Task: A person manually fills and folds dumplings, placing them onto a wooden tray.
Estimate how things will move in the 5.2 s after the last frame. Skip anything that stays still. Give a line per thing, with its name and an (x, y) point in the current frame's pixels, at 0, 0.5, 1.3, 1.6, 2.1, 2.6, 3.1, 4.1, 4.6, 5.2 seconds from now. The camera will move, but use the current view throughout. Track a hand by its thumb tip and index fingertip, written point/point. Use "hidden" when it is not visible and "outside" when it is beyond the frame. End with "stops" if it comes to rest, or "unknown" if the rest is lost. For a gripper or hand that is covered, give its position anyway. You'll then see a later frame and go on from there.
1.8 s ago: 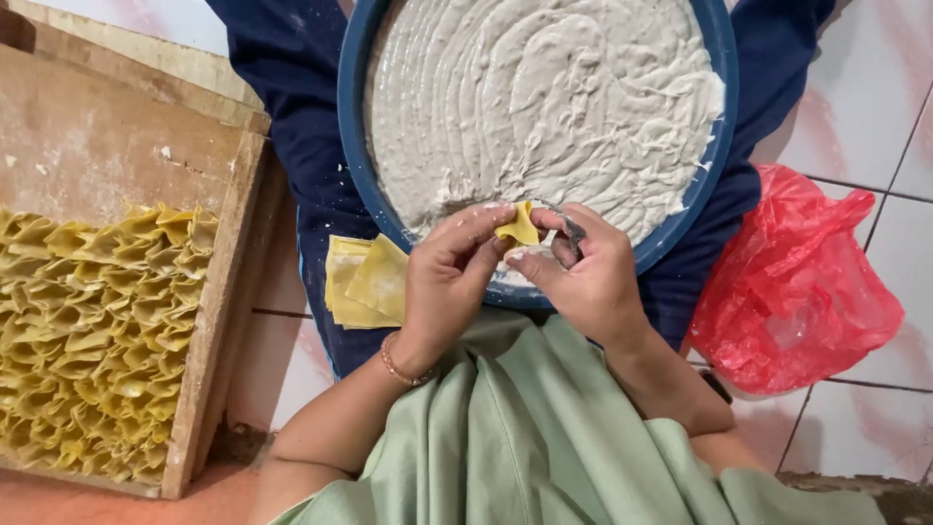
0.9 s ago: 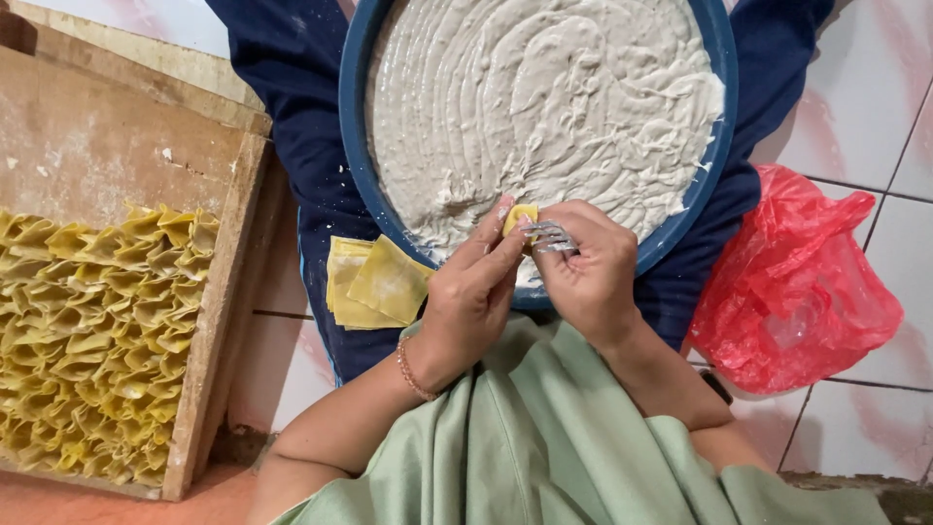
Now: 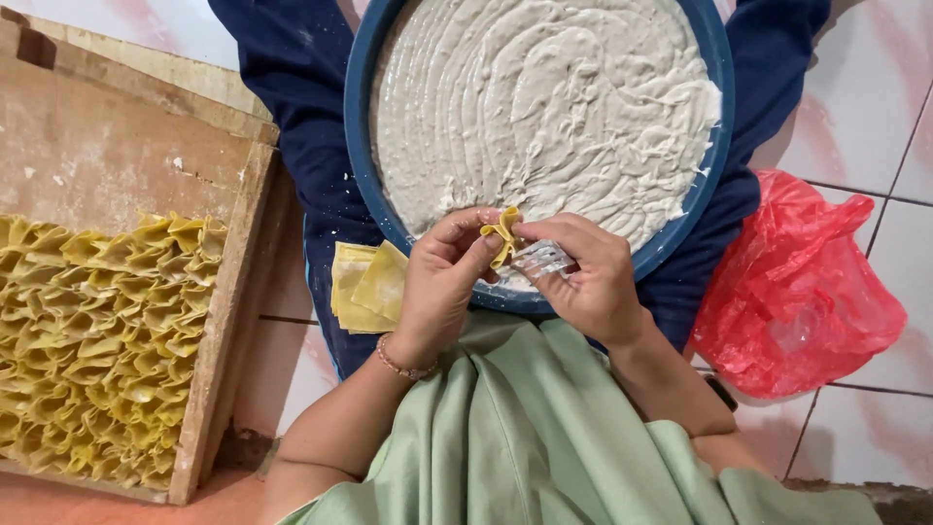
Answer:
metal fork: (560, 262) (557, 273) (583, 227) (588, 228) (570, 231) (575, 234) (579, 243) (553, 260) (546, 267) (546, 265)
yellow folded dumpling: (503, 235) (503, 236) (522, 253) (497, 228) (504, 232) (513, 244) (521, 253) (327, 207) (119, 210) (129, 219)
left hand: (497, 234)/(496, 211) (501, 241)/(497, 220) (516, 251)/(512, 236) (491, 232)/(484, 220) (497, 236)/(487, 225) (514, 256)/(507, 221) (517, 265)/(539, 267) (327, 213)/(333, 208) (115, 205)/(123, 209) (114, 219)/(135, 229)
right hand: (513, 248)/(514, 228) (521, 238)/(511, 236) (524, 235)/(528, 225) (534, 235)/(539, 206) (514, 243)/(526, 221) (526, 245)/(527, 213) (531, 253)/(527, 229) (523, 269)/(513, 253) (518, 274)/(511, 262) (517, 271)/(511, 261)

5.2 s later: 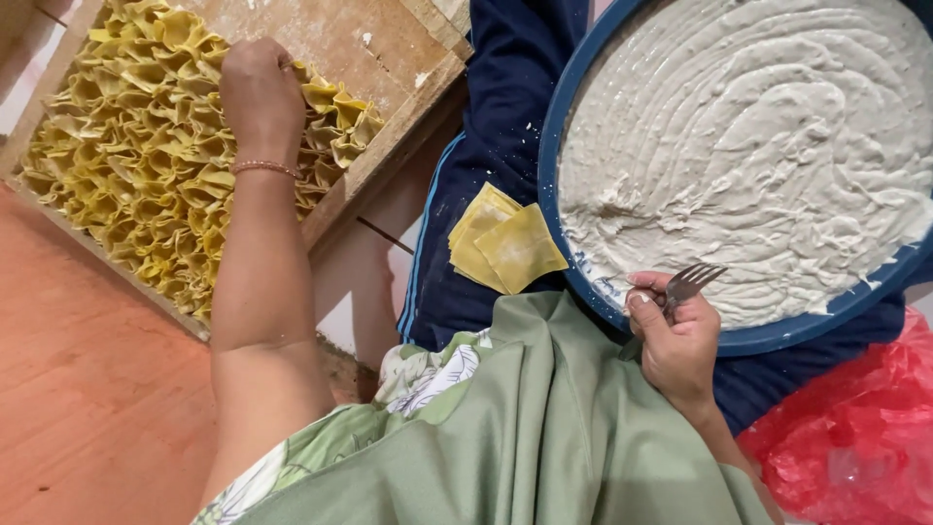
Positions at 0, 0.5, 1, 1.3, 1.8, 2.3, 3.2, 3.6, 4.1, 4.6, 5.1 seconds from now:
metal fork: (671, 300) (671, 298) (668, 291) (663, 281) (688, 257) (660, 270) (663, 247) (676, 247) (675, 258) (701, 274) (656, 262)
yellow dumpling wrapper: (520, 249) (520, 249) (520, 249) (520, 249) (529, 243) (509, 209) (534, 188) (620, 216) (613, 222) (573, 177) (566, 177)
left hand: (276, 66)/(290, 85) (280, 77)/(298, 87) (293, 85)/(295, 85) (449, 189)/(451, 189) (524, 275)/(517, 272) (489, 209)/(490, 213) (521, 176)/(528, 161) (591, 181)/(618, 184) (587, 188)/(618, 187) (538, 149)/(574, 142) (527, 154)/(559, 143)
right hand: (637, 293)/(633, 281) (637, 290)/(635, 277) (634, 287)/(635, 266) (630, 286)/(642, 251) (691, 287)/(677, 262) (668, 275)/(664, 265) (668, 258)/(661, 241) (683, 261)/(682, 247) (680, 262)/(682, 262) (709, 281)/(705, 274) (662, 269)/(662, 262)

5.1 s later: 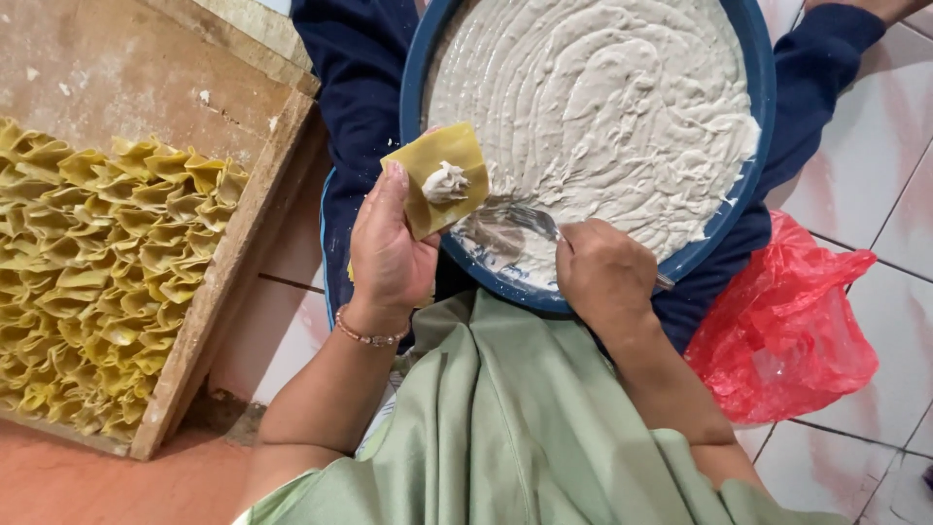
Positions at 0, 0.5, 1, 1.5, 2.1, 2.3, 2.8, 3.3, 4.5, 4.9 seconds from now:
metal fork: (557, 233) (580, 223) (583, 236) (606, 236) (605, 276) (608, 293) (611, 287) (654, 274) (634, 287) (622, 293)
yellow dumpling wrapper: (440, 179) (438, 177) (524, 255) (519, 258) (526, 232) (535, 241) (533, 267) (548, 252) stops
left hand: (393, 167)/(422, 149) (394, 164)/(426, 148) (495, 203)/(496, 243) (489, 204)/(485, 245) (494, 186)/(536, 185) (515, 199)/(562, 206) (533, 220)/(576, 252) (509, 199)/(557, 217) (552, 254)/(561, 227) (552, 253)/(558, 231)
right hand: (563, 238)/(563, 232) (590, 233)/(578, 224) (592, 233)/(590, 242) (613, 227)/(615, 236) (565, 258)/(576, 248) (565, 253)/(567, 256) (558, 261)/(567, 251) (568, 243)/(580, 240) (550, 253)/(563, 257) (549, 255)/(559, 255)

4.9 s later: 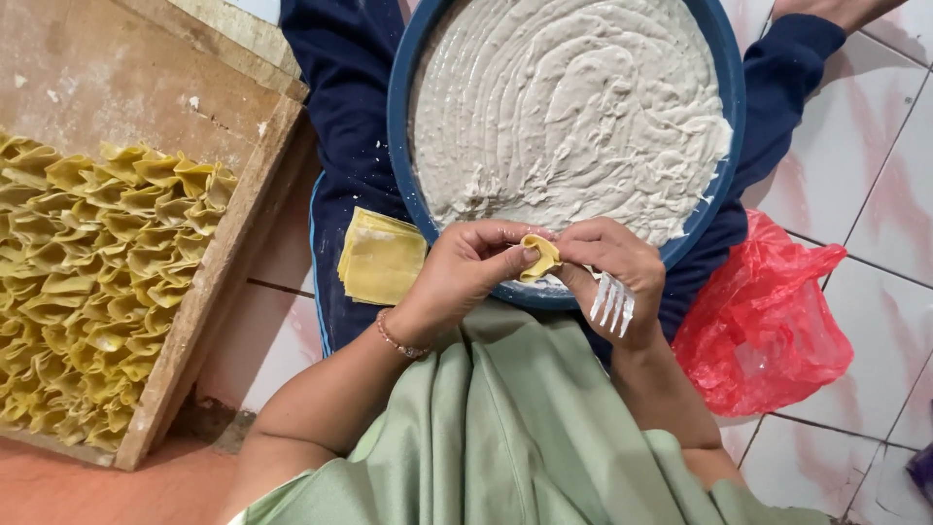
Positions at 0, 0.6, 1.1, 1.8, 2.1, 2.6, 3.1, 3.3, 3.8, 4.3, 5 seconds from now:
metal fork: (609, 287) (611, 300) (643, 257) (626, 257) (632, 253) (618, 259) (626, 271) (606, 277) (603, 263) (604, 271) (608, 261)
yellow dumpling wrapper: (538, 257) (537, 264) (538, 256) (540, 267) (546, 262) (544, 262) (544, 258) (548, 254) (567, 245) (568, 242) (540, 235)
left hand: (542, 251)/(547, 230) (537, 254)/(546, 234) (523, 249)/(535, 228) (538, 263)/(547, 242) (535, 263)/(538, 240) (535, 261)/(537, 243) (535, 259)/(534, 237) (537, 255)/(537, 231) (553, 268)/(570, 236) (560, 279)/(579, 242) (520, 242)/(527, 204)
right hand: (539, 252)/(548, 252) (543, 262)/(549, 257) (586, 246)/(587, 231) (572, 249)/(568, 245) (571, 253)/(568, 244) (562, 278)/(565, 246) (575, 263)/(571, 244) (563, 270)/(571, 240) (572, 257)/(574, 233) (582, 250)/(579, 246) (586, 252)/(581, 225)

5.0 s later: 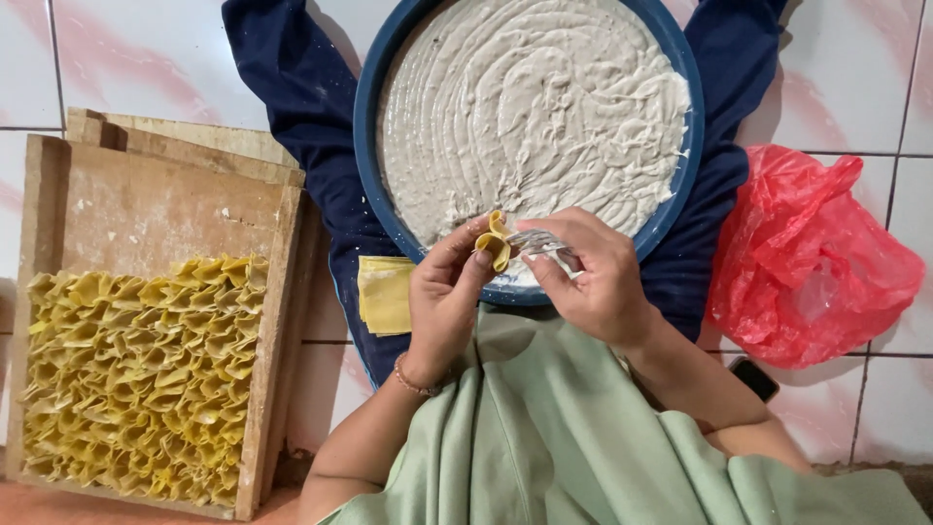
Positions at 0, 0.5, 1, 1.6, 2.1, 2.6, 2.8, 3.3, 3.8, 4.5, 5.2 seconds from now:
metal fork: (554, 249) (544, 254) (531, 259) (539, 238) (552, 235) (557, 233) (556, 233) (560, 242) (550, 247) stops
yellow dumpling wrapper: (494, 242) (498, 250) (493, 241) (485, 236) (499, 251) (510, 256) (506, 253) (424, 235) (247, 257) (160, 253) (167, 267)
left hand: (485, 253)/(483, 218) (496, 253)/(492, 225) (496, 256)/(486, 227) (487, 244)/(478, 227) (500, 256)/(483, 225) (506, 256)/(523, 253) (498, 253)/(511, 251) (418, 240)/(422, 230) (246, 263)/(246, 257) (156, 253)/(169, 256) (161, 270)/(183, 274)
right hand: (533, 246)/(519, 224) (520, 240)/(509, 236) (514, 241)/(500, 235) (516, 244)/(511, 224) (511, 250)/(505, 224) (517, 251)/(507, 225) (523, 252)/(512, 222) (536, 263)/(522, 230) (529, 268)/(518, 239) stops

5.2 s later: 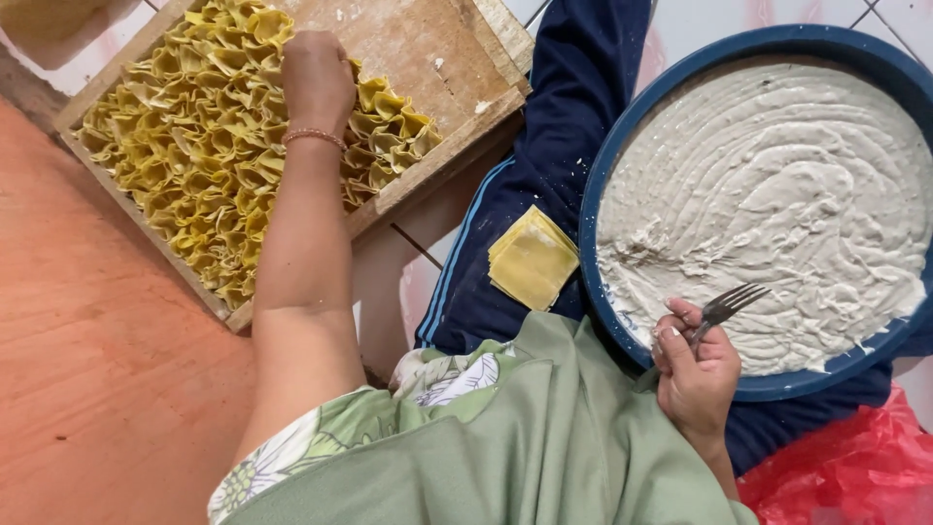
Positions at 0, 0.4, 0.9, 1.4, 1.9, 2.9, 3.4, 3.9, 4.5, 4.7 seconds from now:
metal fork: (701, 327) (701, 325) (699, 322) (707, 327) (701, 326) (682, 264) (674, 293) (654, 288) (632, 302) (626, 307)
yellow dumpling wrapper: (535, 260) (535, 260) (535, 260) (535, 260) (542, 253) (566, 201) stops
left hand: (333, 62)/(350, 83) (332, 74)/(350, 89) (354, 65)/(353, 60) (539, 308)/(542, 285) (540, 283)/(539, 279) (531, 177)/(552, 172) (549, 179)/(563, 170) (550, 181)/(564, 174) (546, 173)/(560, 165) (545, 174)/(558, 166)
right hand: (665, 327)/(674, 305) (666, 326)/(674, 304) (666, 319)/(670, 301) (669, 324)/(678, 297) (667, 325)/(674, 295) (689, 288)/(676, 267) (692, 311)/(671, 292) (669, 308)/(657, 295) (639, 310)/(626, 296) (636, 316)/(621, 298)

